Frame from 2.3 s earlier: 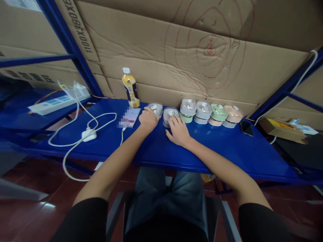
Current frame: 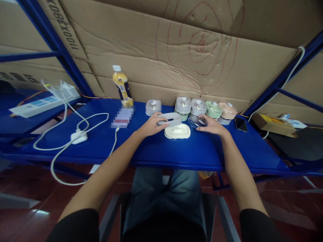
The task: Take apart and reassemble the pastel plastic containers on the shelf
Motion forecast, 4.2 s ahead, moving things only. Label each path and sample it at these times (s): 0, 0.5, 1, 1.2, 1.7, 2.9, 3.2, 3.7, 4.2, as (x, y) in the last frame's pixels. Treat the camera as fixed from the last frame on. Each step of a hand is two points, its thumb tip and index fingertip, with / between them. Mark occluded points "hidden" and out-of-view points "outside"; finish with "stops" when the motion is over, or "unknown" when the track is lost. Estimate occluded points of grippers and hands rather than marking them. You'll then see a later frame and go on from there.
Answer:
gray plastic container: (170, 120) (178, 129) (180, 130) (179, 130) (167, 109) (166, 107) (166, 107) (164, 108) (164, 108)
gray plastic container: (183, 105) (183, 105) (183, 105) (183, 105) (183, 105) (182, 105) (181, 106) (176, 109) (178, 121)
clear plastic lid: (197, 122) (196, 120) (182, 128) (182, 128) hidden hidden hidden hidden hidden
left hand: (168, 125)/(169, 122) (176, 135)/(177, 119) (179, 141)/(178, 117) (179, 142)/(179, 119) (168, 121)/(158, 105) (173, 112)/(164, 105) (172, 108)/(164, 105) (177, 106)/(174, 113) (182, 133)/(173, 129)
right hand: (196, 129)/(196, 118) (192, 129)/(192, 114) (180, 140)/(176, 121) (180, 139)/(177, 121) (184, 122)/(188, 110) (181, 114)/(181, 104) (181, 116)/(180, 105) (176, 122)/(175, 111) (175, 126)/(183, 108)

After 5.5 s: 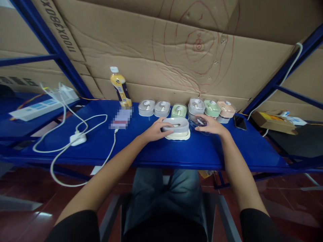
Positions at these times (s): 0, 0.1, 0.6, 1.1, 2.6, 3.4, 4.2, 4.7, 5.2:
gray plastic container: (176, 126) (172, 122) (176, 127) (178, 131) (145, 100) stops
green plastic container: (179, 111) (179, 111) (179, 111) (179, 111) (178, 111) (181, 121) (180, 132) (171, 119) (179, 131)
clear plastic lid: (198, 122) (198, 122) (196, 120) (180, 127) hidden hidden hidden hidden hidden
clear plastic lid: hidden hidden hidden hidden hidden hidden (190, 121) (198, 120) (188, 124)
left hand: (172, 132)/(174, 128) (170, 129)/(170, 125) (173, 134)/(172, 118) (178, 140)/(177, 120) (154, 103)/(136, 96) (153, 101)/(141, 94) (177, 141)/(180, 124) (170, 127)/(170, 123) (177, 138)/(176, 119)
right hand: (195, 129)/(193, 117) (196, 130)/(194, 116) (192, 130)/(190, 113) (179, 139)/(174, 121) (171, 124)/(173, 111) (178, 127)/(182, 119) (187, 131)/(186, 116) (192, 126)/(194, 116) (187, 135)/(185, 116)

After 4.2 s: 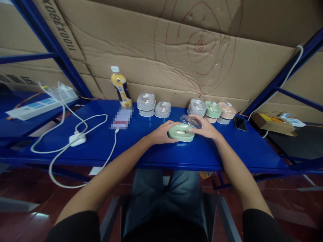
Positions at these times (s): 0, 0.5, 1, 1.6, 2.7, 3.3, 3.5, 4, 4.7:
green plastic container: (181, 133) (172, 120) (180, 131) (182, 133) (166, 102) (166, 101) (162, 103) stops
gray plastic container: (197, 107) (197, 107) (197, 107) (197, 107) (196, 107) (197, 105) (193, 105) (177, 127) (177, 130)
clear plastic lid: (191, 122) (198, 120) (189, 125) (184, 130) hidden hidden hidden hidden hidden
clear plastic lid: hidden hidden hidden hidden hidden hidden hidden (177, 124) (192, 122)
left hand: (178, 142)/(181, 125) (171, 128)/(171, 123) (177, 139)/(176, 119) (181, 145)/(180, 119) (172, 108)/(162, 97) (176, 108)/(170, 99) (178, 110)/(171, 102) (176, 132)/(172, 118) (175, 138)/(178, 130)
right hand: (188, 131)/(187, 116) (193, 126)/(195, 117) (188, 136)/(186, 116) (181, 142)/(177, 123) (193, 119)/(195, 102) (199, 114)/(200, 102) (197, 112)/(200, 99) (181, 140)/(178, 119) (191, 130)/(191, 117)

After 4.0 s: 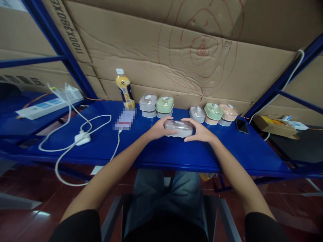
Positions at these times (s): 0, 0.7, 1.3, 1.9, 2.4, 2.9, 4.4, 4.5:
gray plastic container: (179, 128) (179, 131) (169, 122) (178, 132) (183, 134) (175, 117) (179, 110) (180, 110)
gray plastic container: (197, 114) (197, 114) (197, 114) (197, 114) (197, 114) (197, 114) (198, 123) (198, 124)
clear plastic lid: (179, 125) (194, 123) (199, 122) (184, 128) (184, 131) hidden hidden hidden
left hand: (178, 133)/(174, 119) (177, 139)/(180, 131) (169, 126)/(168, 123) (177, 140)/(177, 120) (179, 146)/(181, 121) (175, 128)/(168, 110) (184, 117)/(183, 109) (187, 117)/(185, 110)
right hand: (183, 141)/(180, 121) (193, 132)/(192, 119) (197, 130)/(197, 119) (187, 139)/(184, 120) (183, 144)/(178, 126) (192, 124)/(194, 110) (191, 123)/(200, 118) (193, 128)/(201, 119)

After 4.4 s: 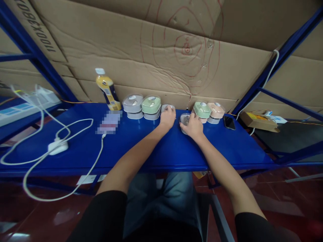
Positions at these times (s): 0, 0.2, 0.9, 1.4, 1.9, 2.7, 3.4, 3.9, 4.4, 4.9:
gray plastic container: (186, 122) (186, 124) (165, 133) (159, 125) (165, 132) (172, 131) (180, 116) (180, 113) stops
green plastic container: (202, 110) (202, 110) (202, 110) (202, 110) (202, 110) (202, 110) (202, 110) (199, 109) (198, 109) (170, 125)
clear plastic lid: hidden hidden (182, 123) (187, 124) (182, 123) (174, 129) hidden hidden hidden hidden
left hand: (174, 117)/(173, 109) (176, 117)/(174, 110) (164, 142)/(167, 127) (158, 130)/(158, 127) (165, 140)/(164, 122) (165, 139)/(165, 123) (165, 136)/(165, 127) (164, 136)/(165, 128) (165, 136)/(165, 129) (164, 136)/(161, 117)
right hand: (181, 123)/(190, 117) (183, 128)/(190, 119) (178, 132)/(180, 118) (185, 133)/(187, 120) (178, 133)/(177, 115) (172, 136)/(176, 122) (181, 125)/(188, 117) (193, 112)/(203, 103) (195, 111)/(201, 104) (175, 129)/(173, 118)

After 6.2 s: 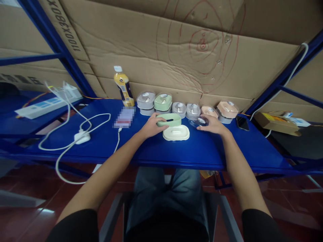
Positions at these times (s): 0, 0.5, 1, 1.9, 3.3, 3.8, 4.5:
green plastic container: (169, 120) (179, 131) (180, 131) (177, 131) (180, 104) stops
clear plastic lid: (198, 121) (183, 127) (182, 128) (178, 128) hidden hidden hidden
left hand: (168, 127)/(167, 123) (179, 141)/(175, 117) (177, 143)/(176, 119) (175, 142)/(175, 120) (172, 128)/(171, 118) (172, 128)/(172, 122) (172, 128)/(172, 123)
right hand: (197, 128)/(198, 116) (181, 138)/(178, 119) (181, 140)/(177, 121) (179, 143)/(176, 121) (203, 109)/(208, 105) (173, 106)/(183, 96) (177, 105)/(186, 99)

